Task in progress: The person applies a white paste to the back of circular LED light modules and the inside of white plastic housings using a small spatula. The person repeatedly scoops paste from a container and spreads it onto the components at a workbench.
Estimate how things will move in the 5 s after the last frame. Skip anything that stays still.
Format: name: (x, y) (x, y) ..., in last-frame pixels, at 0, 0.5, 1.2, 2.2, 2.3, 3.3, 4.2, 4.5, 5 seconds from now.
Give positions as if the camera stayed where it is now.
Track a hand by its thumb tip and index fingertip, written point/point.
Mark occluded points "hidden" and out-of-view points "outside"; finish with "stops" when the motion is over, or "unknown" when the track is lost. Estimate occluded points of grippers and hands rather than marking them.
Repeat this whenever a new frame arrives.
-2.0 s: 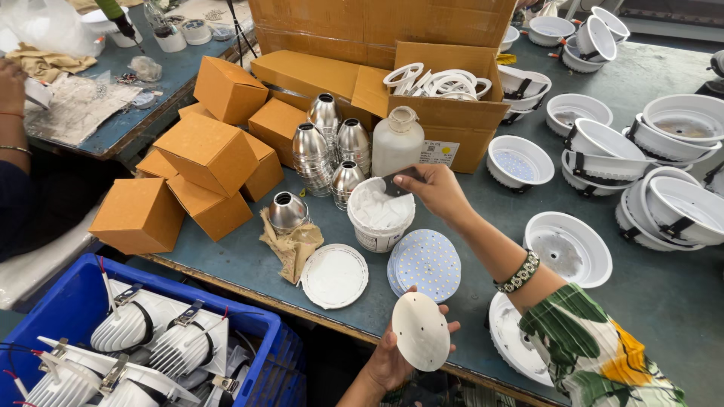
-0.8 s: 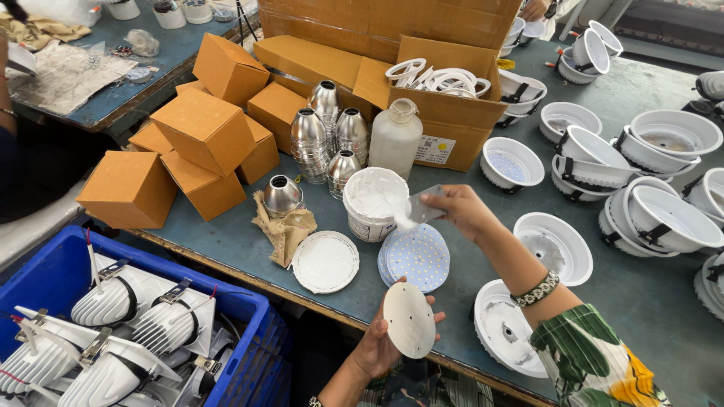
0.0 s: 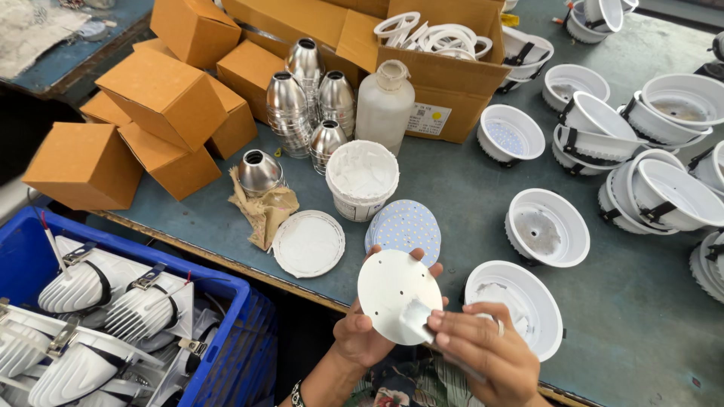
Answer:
round LED module plate: (399, 296) (408, 303) (407, 301) (421, 304) (420, 304) (415, 290) (444, 315) stops
small flat metal spatula: (425, 323) (421, 337) (419, 345) (447, 319) (444, 321) (446, 332) (460, 280) (458, 279) (452, 283)
left hand: (366, 323)/(382, 245) (375, 332)/(389, 253) (383, 329)/(381, 251) (416, 360)/(401, 252) (417, 360)/(400, 252) (420, 334)/(389, 247) (439, 362)/(436, 259) (443, 363)/(437, 262) (445, 361)/(434, 260)
right hand: (444, 350)/(442, 335) (442, 372)/(430, 355) (435, 380)/(432, 365) (472, 337)/(468, 323) (473, 342)/(468, 328) (474, 348)/(467, 335) (486, 295)/(481, 279) (483, 296)/(480, 280) (471, 306)/(468, 287)

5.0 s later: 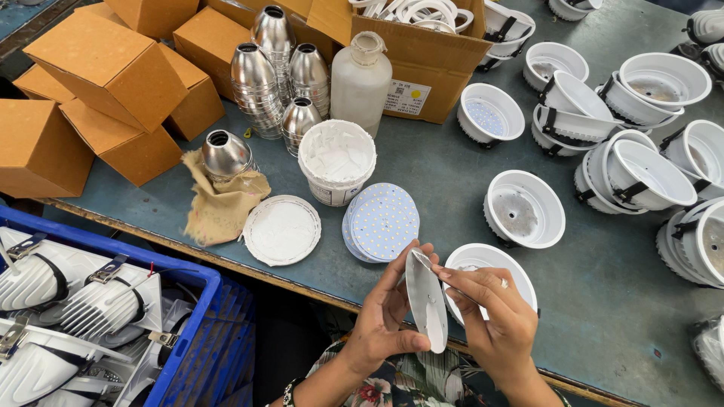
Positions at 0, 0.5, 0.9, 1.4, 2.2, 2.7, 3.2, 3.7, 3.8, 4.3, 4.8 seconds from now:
round LED module plate: (427, 301) (424, 293) (423, 289) (412, 286) (407, 289) (406, 291) (402, 278) (381, 262) (386, 272) (410, 304) (409, 301)
small flat metal spatula: (432, 268) (428, 273) (428, 278) (440, 280) (437, 307) (434, 312) (437, 317) (450, 320) (451, 303) (440, 289) (438, 301)
left hand: (424, 346)/(414, 245) (427, 332)/(410, 242) (428, 322)/(405, 238) (390, 294)/(403, 238) (364, 276)/(421, 236) (359, 271)/(421, 240) (352, 249)/(414, 236) (335, 250)/(385, 217) (345, 278)/(387, 219) (397, 364)/(404, 244) (396, 359)/(401, 241)
right hand: (450, 290)/(448, 272) (447, 297)/(445, 280) (448, 303)/(446, 286) (463, 298)/(460, 285) (462, 324)/(454, 313) (460, 336)/(447, 324) (468, 340)/(452, 330) (483, 336)/(476, 328) (479, 321)/(479, 312) (466, 307)/(463, 289) (459, 319)/(459, 306)

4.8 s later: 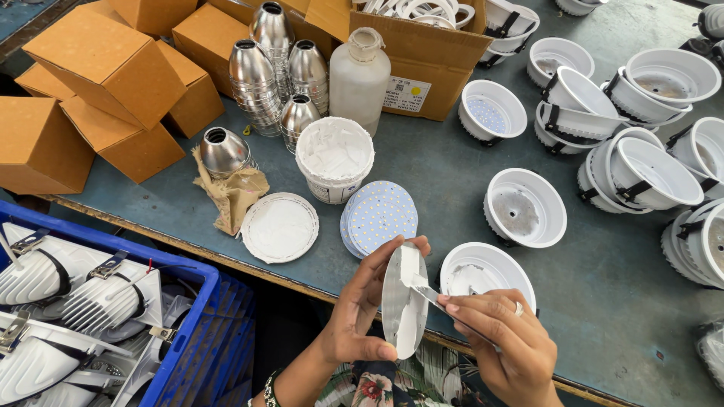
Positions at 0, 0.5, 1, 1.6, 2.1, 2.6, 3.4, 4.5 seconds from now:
round LED module plate: (405, 300) (395, 286) (390, 279) (396, 283) (391, 276) (403, 284) (391, 274) (394, 278)
small flat metal spatula: (434, 300) (436, 308) (413, 320) (423, 298) (440, 316) (425, 295) (436, 337) (447, 328)
left hand: (390, 357)/(399, 239) (370, 317)/(388, 225) (357, 300)/(378, 224) (365, 308)/(388, 224) (362, 297)/(384, 219) (383, 318)/(390, 225) (363, 302)/(377, 218) (353, 291)/(388, 220)
right hand: (455, 319)/(456, 305) (456, 329)/(460, 316) (429, 355)/(423, 339) (452, 320)/(442, 309) (474, 341)/(459, 329) (449, 319)/(449, 305) (462, 366)/(460, 350) (467, 364)/(462, 351)

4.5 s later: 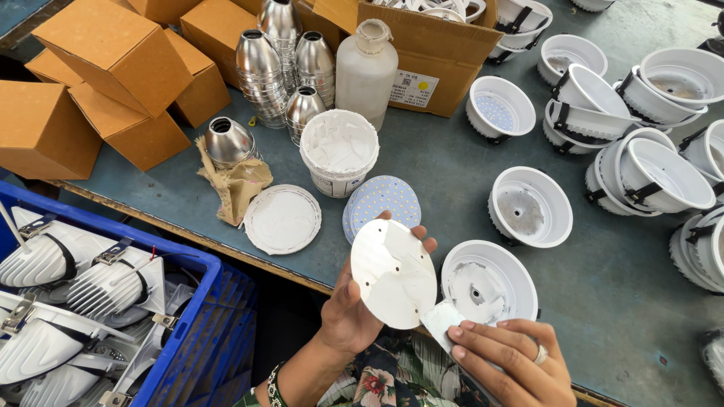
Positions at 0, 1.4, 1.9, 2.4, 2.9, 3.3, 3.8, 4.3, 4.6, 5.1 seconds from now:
round LED module plate: (394, 274) (404, 308) (382, 296) (373, 292) (382, 300) (376, 289) (393, 300) (400, 301) (396, 291) (394, 289)
small flat metal spatula: (446, 326) (449, 286) (435, 343) (423, 353) (413, 323) (423, 342) (441, 292) (421, 265) (405, 282) (397, 288)
left hand: (352, 285)/(390, 215) (398, 378)/(395, 241) (323, 259)/(412, 233) (319, 248)/(406, 238) (336, 259)/(417, 247) (327, 248)/(406, 242) (368, 332)/(396, 231) (387, 361)/(394, 233) (373, 337)/(384, 224) (354, 294)/(380, 232)
right hand: (464, 362)/(460, 349) (474, 307)/(476, 290) (457, 375)/(453, 368) (447, 385)/(438, 379) (448, 360)/(434, 339) (450, 372)/(440, 358) (476, 318)/(473, 299) (446, 285)/(443, 267) (426, 311)/(426, 294) (412, 323)/(405, 304)

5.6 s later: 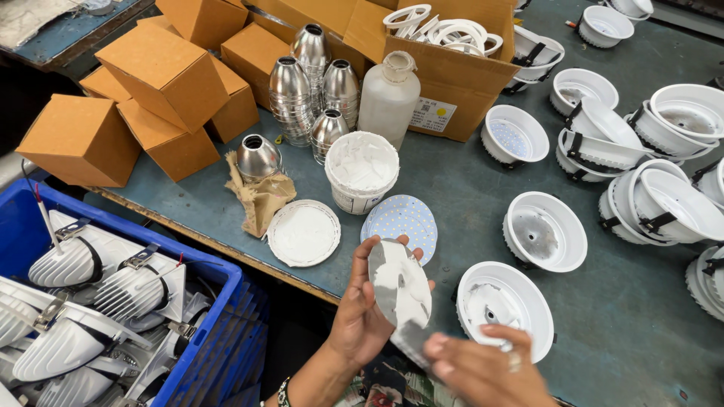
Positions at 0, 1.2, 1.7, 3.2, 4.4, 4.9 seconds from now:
round LED module plate: (399, 287) (408, 307) (406, 297) (366, 260) (378, 268) (381, 282)
small flat metal spatula: (416, 341) (426, 319) (421, 322) (403, 160) (380, 312) (406, 299)
left hand: (365, 286)/(379, 236) (376, 323)/(397, 251) (385, 318)/(391, 245) (323, 244)/(350, 223) (335, 271)/(345, 220) (353, 309)/(354, 229)
right hand: (444, 369)/(438, 357) (449, 345)/(448, 329) (448, 355)/(449, 336) (414, 158)/(409, 151) (403, 339)/(398, 327) (442, 317)/(428, 306)

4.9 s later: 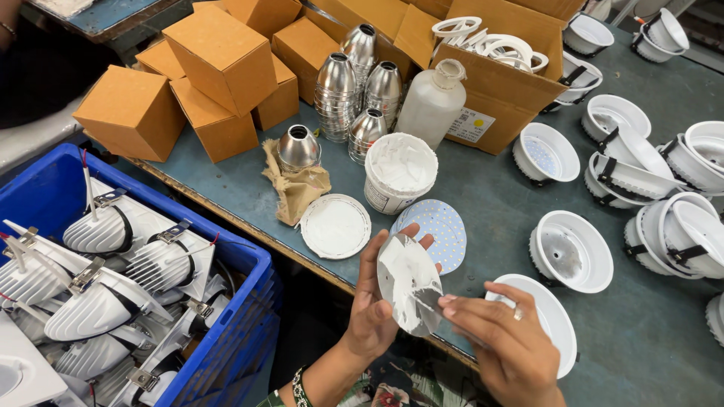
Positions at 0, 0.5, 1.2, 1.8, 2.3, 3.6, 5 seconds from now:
round LED module plate: (409, 284) (409, 285) (408, 281) (422, 290) (421, 288) (496, 327) (502, 330)
small flat metal spatula: (431, 303) (426, 311) (419, 328) (427, 306) (428, 317) (621, 406) (575, 351)
left hand: (382, 307)/(385, 229) (384, 310)/(386, 231) (384, 303)/(389, 228) (403, 327)/(410, 230) (402, 318)/(408, 230) (486, 350)/(487, 316) (407, 253)/(460, 275)
right hand: (465, 325)/(454, 313) (460, 335)/(450, 319) (448, 352)/(440, 337) (454, 333)/(453, 315) (445, 348)/(448, 332) outside (597, 358)/(594, 351)

